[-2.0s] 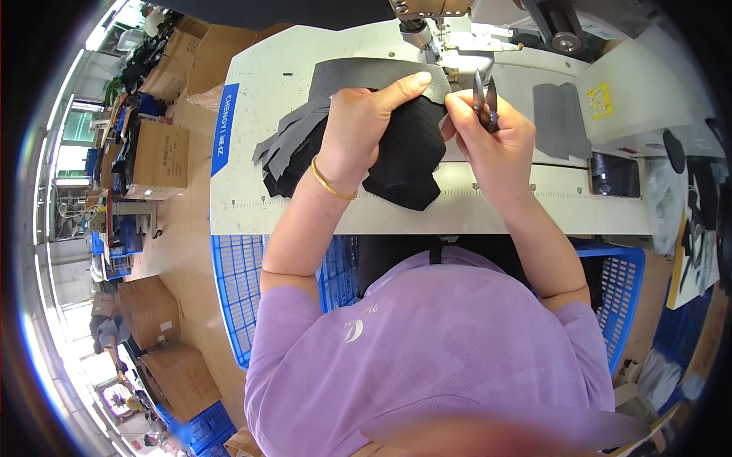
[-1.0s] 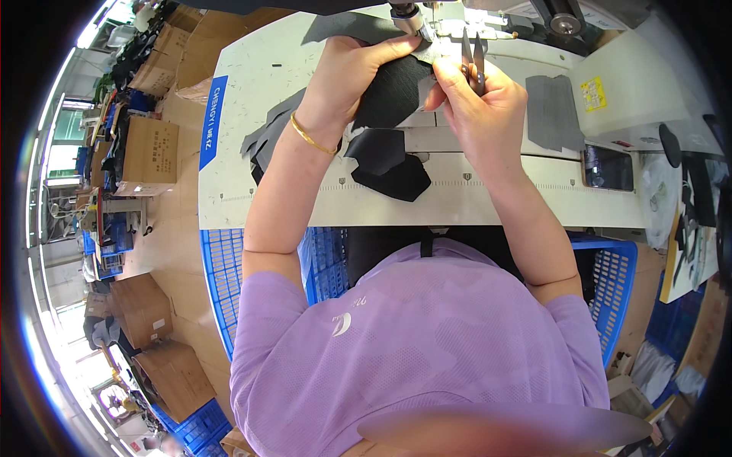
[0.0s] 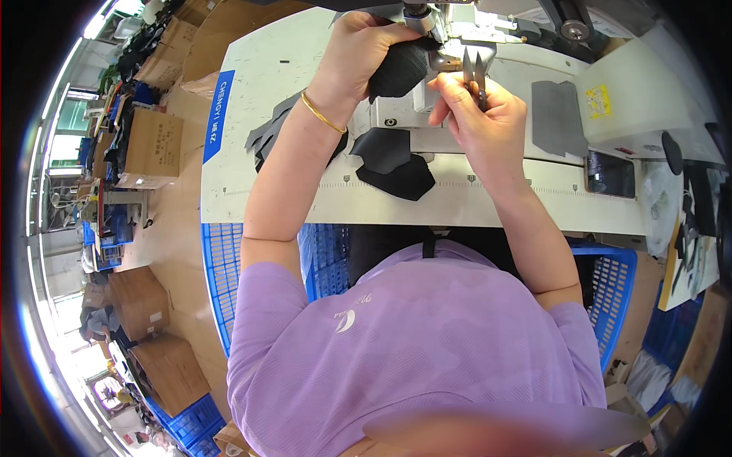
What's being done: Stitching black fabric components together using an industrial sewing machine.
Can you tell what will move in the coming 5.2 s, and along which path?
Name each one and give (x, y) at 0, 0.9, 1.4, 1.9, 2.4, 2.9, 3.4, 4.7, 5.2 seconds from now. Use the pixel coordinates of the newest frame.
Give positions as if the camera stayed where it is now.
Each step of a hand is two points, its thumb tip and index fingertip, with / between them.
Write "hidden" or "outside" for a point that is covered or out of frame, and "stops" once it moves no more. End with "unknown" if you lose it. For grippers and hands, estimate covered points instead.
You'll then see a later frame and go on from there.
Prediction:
black thread snips: (475, 78) (437, 109) (419, 125) (422, 147) (429, 139) (458, 140) (488, 142) (541, 80) (490, 147)
black fabric panel with gray strip: (400, 59) (383, 57) (381, 133) (317, 125) stops
black fabric panel: (382, 149) (382, 149) (382, 149) (382, 149) (389, 132) (383, 120) (448, 151) (437, 169) (440, 191)
black fabric panel: (406, 179) (406, 179) (406, 179) (406, 179) (406, 179) (428, 164) hidden hidden hidden
gray fabric strip: hidden hidden hidden hidden hidden hidden hidden (507, 99) (416, 149)
left hand: (420, 29)/(430, 21) (387, 28)/(390, 28) (379, 117)/(378, 121) (304, 109)/(299, 113) (386, 143)/(378, 144) (376, 114)/(377, 129) (442, 169)/(449, 156) (424, 141)/(418, 141) (440, 156)/(443, 144)
right hand: (445, 81)/(431, 90) (437, 126)/(435, 142) (408, 132)/(428, 126) (411, 152)/(422, 135) (412, 144)/(416, 132) (446, 200)/(441, 191) (464, 144)/(462, 141) (536, 86)/(544, 79) (464, 160)/(460, 149)

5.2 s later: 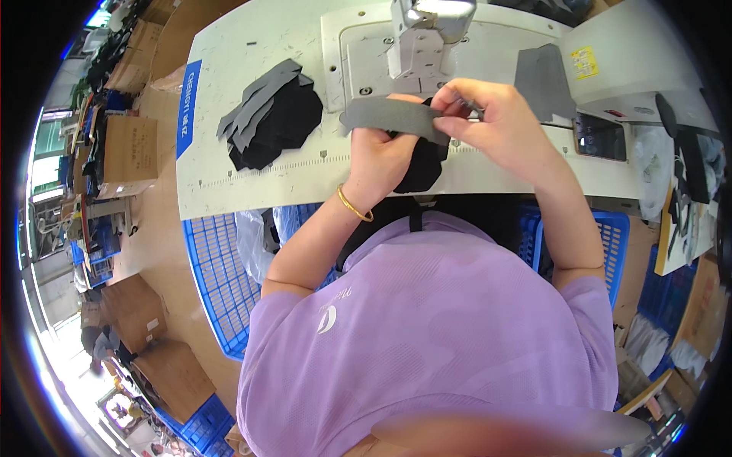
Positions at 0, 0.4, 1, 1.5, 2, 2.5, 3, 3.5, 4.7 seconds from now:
black thread snips: (474, 107) (464, 98) (468, 120) (472, 122) (467, 125) (469, 124) (463, 53) (460, 33) (449, 40)
black fabric panel: (423, 158) (421, 159) (417, 153) (417, 154) (413, 155) (413, 150) (398, 79) (393, 54) (373, 32)
gray fabric strip: (393, 115) (378, 121) (368, 121) (367, 117) (366, 107) (365, 102) (353, 26) (351, 3) outside
left hand: (420, 122)/(422, 108) (431, 126)/(434, 118) (409, 97)/(417, 106) (407, 101)/(414, 116) (404, 97)/(410, 110) (405, 94)/(411, 106) (400, 25)/(404, 32) (404, 5)/(403, 8) outside
right hand: (446, 123)/(441, 111) (444, 120)/(439, 109) (436, 122)/(435, 131) (440, 119)/(435, 129) (434, 124)/(431, 132) (442, 121)/(435, 131) (434, 49)/(426, 67) (435, 24)/(423, 52) (422, 36)/(406, 53)

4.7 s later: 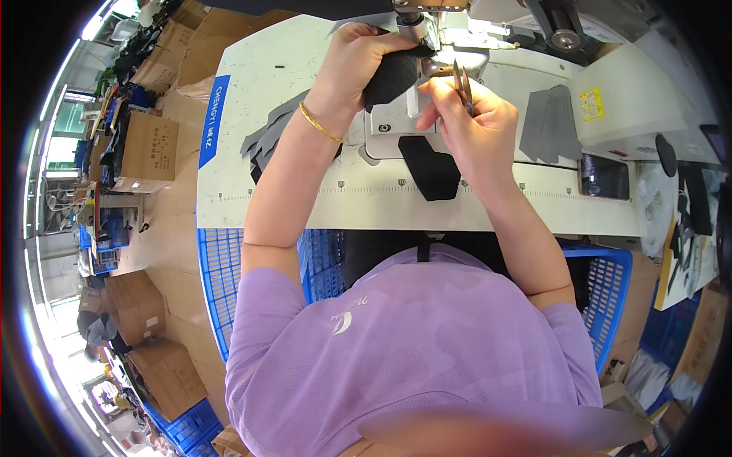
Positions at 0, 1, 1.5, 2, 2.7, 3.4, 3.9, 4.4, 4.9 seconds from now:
black thread snips: (463, 88) (448, 112) (451, 145) (384, 126) (440, 156) (463, 169) (520, 128) (530, 111) (460, 152)
black fabric panel: (395, 75) (393, 65) (366, 120) (365, 158) (312, 165) (315, 151) stops
black fabric panel: (431, 169) (431, 169) (431, 169) (426, 167) (421, 166) (383, 160) (399, 162) (421, 168) (444, 205)
gray fabric strip: (372, 23) (377, 17) (328, 67) (322, 118) (284, 140) (317, 129) stops
gray fabric strip: hidden hidden hidden hidden hidden hidden hidden (519, 138) (395, 164)
left hand: (411, 38)/(418, 36) (402, 32)/(407, 37) (359, 70)/(356, 71) (354, 124)/(347, 127) (290, 141)/(283, 164) (380, 146)/(375, 160) (395, 146)/(390, 150) (414, 139)/(415, 136) (438, 161)/(442, 147)
right hand: (438, 84)/(423, 98) (427, 113)/(416, 125) (432, 145)/(437, 144) (380, 138)/(402, 136) (435, 164)/(450, 151) (442, 169)/(451, 171) (518, 133)/(518, 118) (525, 117)/(527, 103) (446, 158)/(456, 150)

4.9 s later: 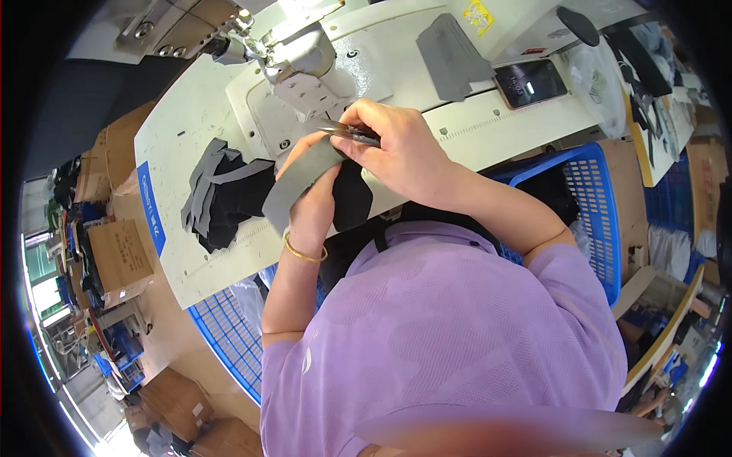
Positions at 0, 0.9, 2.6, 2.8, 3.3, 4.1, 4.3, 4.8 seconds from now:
black thread snips: (352, 134) (370, 129) (339, 93) (324, 70) (319, 67) (308, 65) (314, 66) (317, 78)
black fabric panel: (351, 197) (341, 195) (289, 145) (273, 127) (265, 122) (250, 115) (253, 108) (251, 99)
gray fabric strip: (297, 177) (285, 176) (238, 110) (223, 90) (217, 82) (214, 68) stops
left hand: (340, 153)/(337, 137) (317, 145)/(323, 137) (276, 86)/(289, 101) (263, 65)/(273, 77) (260, 61)/(268, 65) (256, 64)/(261, 51) (257, 61)/(262, 51) (250, 53)/(256, 43)
right hand: (341, 147)/(348, 134) (348, 143)/(350, 149) (307, 101)/(316, 109) (294, 76)/(303, 94) (291, 74)/(302, 100) (284, 76)/(288, 95) (290, 78)/(290, 93) (293, 86)/(291, 99)

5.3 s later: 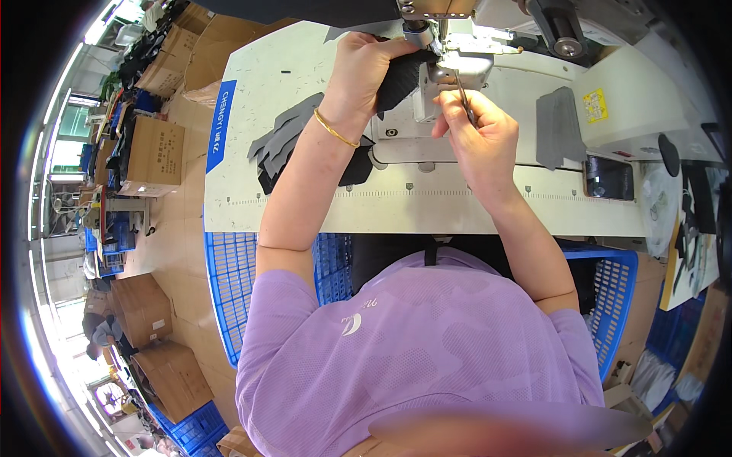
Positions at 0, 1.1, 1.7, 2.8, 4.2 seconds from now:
black thread snips: (465, 103) (461, 139) (436, 134) (459, 163) (334, 69)
black fabric panel: (400, 80) (400, 86) (409, 169) (347, 157) (322, 149)
gray fabric strip: (373, 29) (366, 33) (366, 128) (319, 119) (294, 117)
left hand: (415, 45)/(417, 37) (409, 49)/(414, 44) (411, 129)/(400, 119) (345, 124)/(334, 110) (303, 132)/(256, 121)
right hand: (444, 97)/(439, 112) (459, 124)/(448, 136) (435, 146)/(454, 145) (436, 166)/(451, 173) (321, 85)/(334, 77)

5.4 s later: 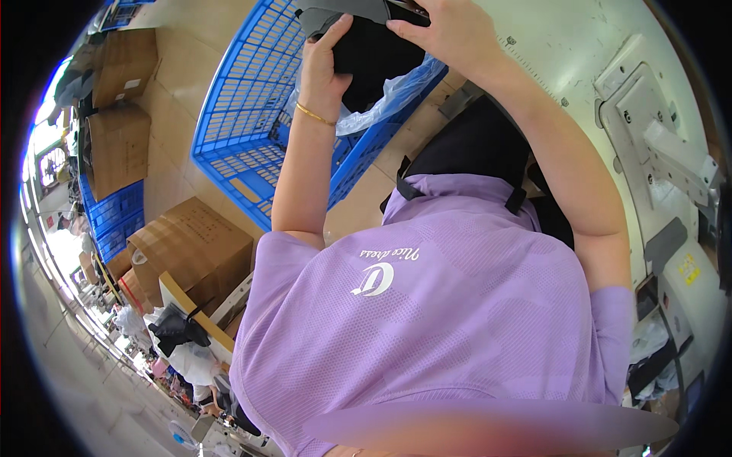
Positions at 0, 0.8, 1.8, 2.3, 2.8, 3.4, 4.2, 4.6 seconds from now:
black thread snips: (409, 9) (467, 16) (552, 67) (577, 214) hidden hidden hidden (475, 357)
stack of black and gray fabric pieces: (364, 48) (355, 42) (383, 79) hidden hidden hidden hidden hidden
bunch of black fabric panels: hidden hidden hidden hidden hidden hidden (495, 314) (486, 344)
left hand: (347, 23)/(343, 13) (336, 28)/(337, 16) (385, 93)/(389, 75) (440, 145)/(440, 144) (530, 296)/(536, 296) (550, 279)/(551, 276) (544, 276)/(547, 272) (540, 275)/(544, 274)
right hand: (398, 24)/outside (435, 7)/outside (531, 48)/(530, 48) (570, 212)/(585, 213) (504, 331)/(499, 333) (522, 280)/(535, 287) (500, 312)/(486, 311) (486, 345)/(479, 344)

